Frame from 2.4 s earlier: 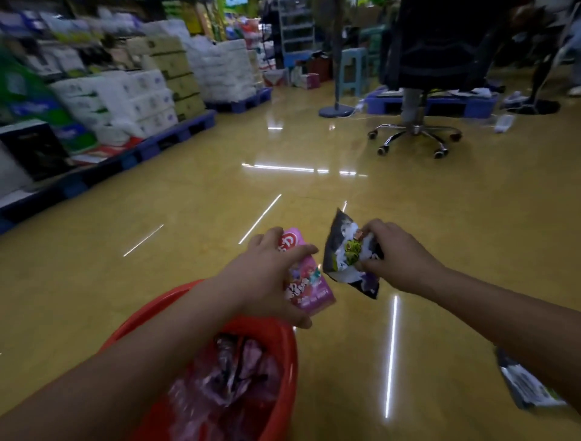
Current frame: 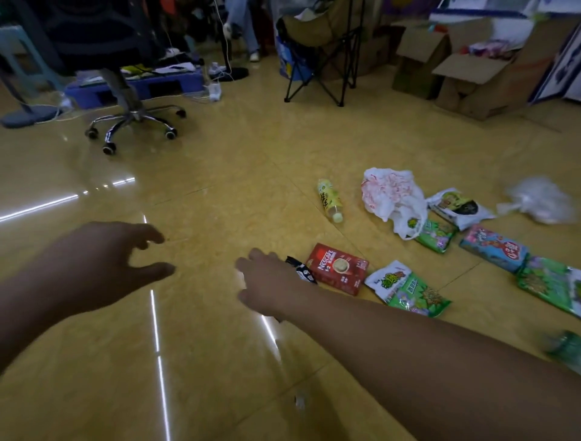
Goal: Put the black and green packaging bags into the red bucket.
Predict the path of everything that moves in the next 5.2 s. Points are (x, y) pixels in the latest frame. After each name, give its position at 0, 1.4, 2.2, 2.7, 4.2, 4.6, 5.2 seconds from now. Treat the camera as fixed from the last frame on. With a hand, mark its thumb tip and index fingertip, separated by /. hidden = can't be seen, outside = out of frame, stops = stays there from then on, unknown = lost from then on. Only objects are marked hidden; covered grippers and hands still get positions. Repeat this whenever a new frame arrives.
black and silver packaging bag: (299, 270) (271, 303) (265, 299) (226, 278) outside outside outside
green and white snack bag: (408, 290) (406, 288) (381, 270) (291, 261) outside hidden outside
left hand: (175, 283)/(170, 249) (306, 309)/(308, 280) (278, 303)/(287, 280) (226, 290)/(247, 260) outside unknown
right hand: (244, 287)/(242, 267) (401, 328)/(408, 280) (382, 300)/(393, 252) (305, 292)/(307, 238) outside outside outside

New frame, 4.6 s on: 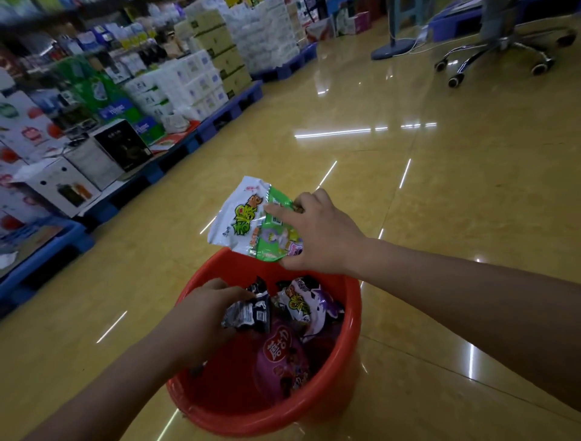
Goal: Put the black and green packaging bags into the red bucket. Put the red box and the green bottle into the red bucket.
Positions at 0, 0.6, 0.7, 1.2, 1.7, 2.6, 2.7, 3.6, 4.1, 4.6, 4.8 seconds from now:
black and silver packaging bag: (239, 318) (249, 336) (252, 340) (264, 341) (253, 351) stops
green and white snack bag: (257, 222) (262, 278) (263, 281) (276, 295) (294, 299) hidden hidden hidden hidden hidden hidden
left hand: (236, 325)/(259, 287) (250, 340)/(261, 305) (252, 351)/(268, 322) (261, 379)/(273, 341) (281, 287)/(289, 262) (554, 203)/(558, 172) outside outside outside outside outside
right hand: (281, 260)/(268, 200) (278, 290)/(273, 270) (286, 293)/(280, 279) (315, 305)/(303, 297) (297, 274)/(284, 263) outside outside unknown

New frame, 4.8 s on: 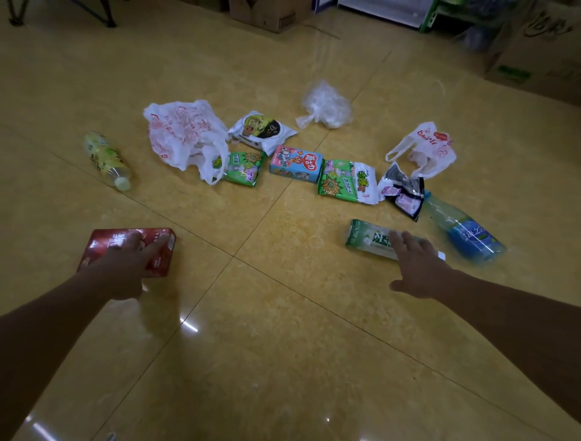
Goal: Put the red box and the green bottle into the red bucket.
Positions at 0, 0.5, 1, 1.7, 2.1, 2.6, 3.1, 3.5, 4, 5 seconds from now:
red Nescafe box: (128, 252) (128, 255) (141, 263) (16, 292) outside outside hidden hidden hidden hidden
green bottle with white cap: (390, 243) (384, 270) (368, 259) (247, 248) (118, 265) outside outside hidden hidden hidden
left hand: (143, 295)/(160, 226) (157, 286)/(156, 214) (159, 295)/(158, 228) (31, 340)/(27, 240) outside outside unknown
right hand: (385, 287)/(394, 229) (394, 280)/(394, 249) (374, 275)/(374, 244) (254, 264)/(250, 226) (130, 281)/(115, 236) outside outside unknown

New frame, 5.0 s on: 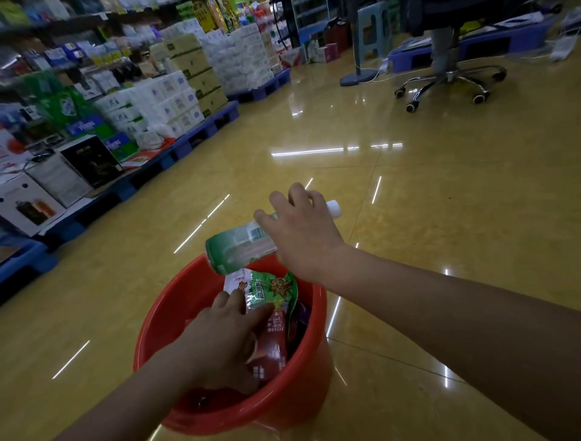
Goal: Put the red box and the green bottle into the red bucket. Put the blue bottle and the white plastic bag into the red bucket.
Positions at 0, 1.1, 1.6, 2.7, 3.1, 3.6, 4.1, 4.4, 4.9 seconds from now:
red Nescafe box: (259, 342) (278, 364) (276, 367) (266, 367) (266, 367) (266, 367) hidden hidden hidden
green bottle with white cap: (266, 238) (232, 294) (242, 308) (262, 302) (262, 302) (262, 302) (262, 302) hidden hidden
left hand: (257, 386)/(275, 298) (269, 368)/(275, 331) (272, 364)/(275, 336) (234, 272)/(227, 246) (284, 242)/(276, 213) (414, 162)/(404, 129) unknown
right hand: (290, 245)/(266, 212) (247, 294)/(228, 271) (261, 310)/(232, 279) (257, 266)/(250, 241) (306, 244)/(303, 218) (494, 234)/(495, 202) unknown

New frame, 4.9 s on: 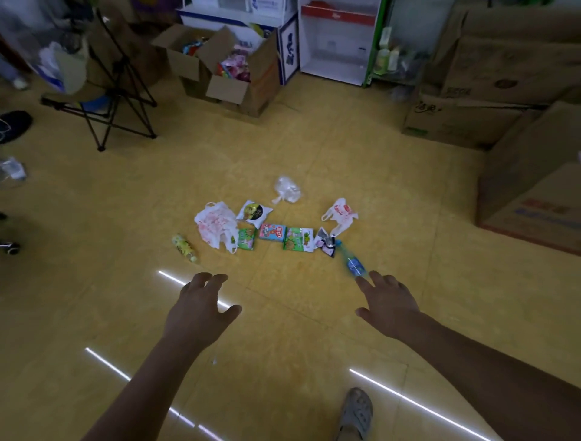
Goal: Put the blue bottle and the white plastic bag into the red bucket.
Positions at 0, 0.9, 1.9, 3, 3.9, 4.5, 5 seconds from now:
blue bottle with blue cap: (352, 261) (352, 261) (352, 261) (352, 261) (350, 250) (336, 210) (303, 160)
small white plastic bag with red logo: (340, 216) (340, 216) (340, 216) (340, 216) (344, 215) (334, 177) (313, 135)
left hand: (240, 307)/(226, 274) (328, 241)/(313, 216) (318, 203)/(304, 192) (358, 250)/(349, 244) (358, 249)/(353, 242) (347, 207)/(339, 197) (322, 160)/(310, 145)
right hand: (354, 307)/(358, 273) (430, 257)/(433, 232) (384, 202)/(385, 187) (353, 228)/(344, 222) (357, 225)/(352, 220) (347, 184)/(342, 182) (333, 140)/(318, 134)

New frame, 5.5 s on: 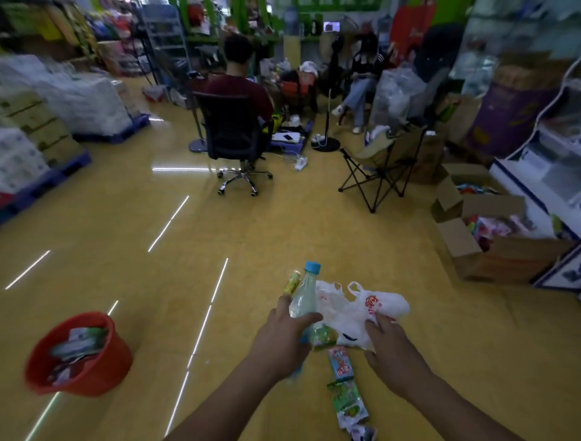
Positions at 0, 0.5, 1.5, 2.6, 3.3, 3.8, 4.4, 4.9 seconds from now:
blue bottle with blue cap: (301, 316) (148, 319) outside outside outside (5, 334) (65, 344) (81, 343)
small white plastic bag with red logo: (360, 312) (192, 302) outside outside outside outside (27, 315) (51, 327)
left hand: (309, 342)/(320, 310) (150, 344)/(164, 307) outside outside outside (18, 331)/outside (76, 340)/(54, 346) (92, 341)/(74, 345)
right hand: (361, 343)/(364, 313) (227, 333)/(226, 299) (75, 304)/(65, 296) (12, 267)/(20, 274) (7, 278)/(7, 282) (40, 292)/(37, 296) (67, 320)/(63, 322) (88, 333)/(90, 335)

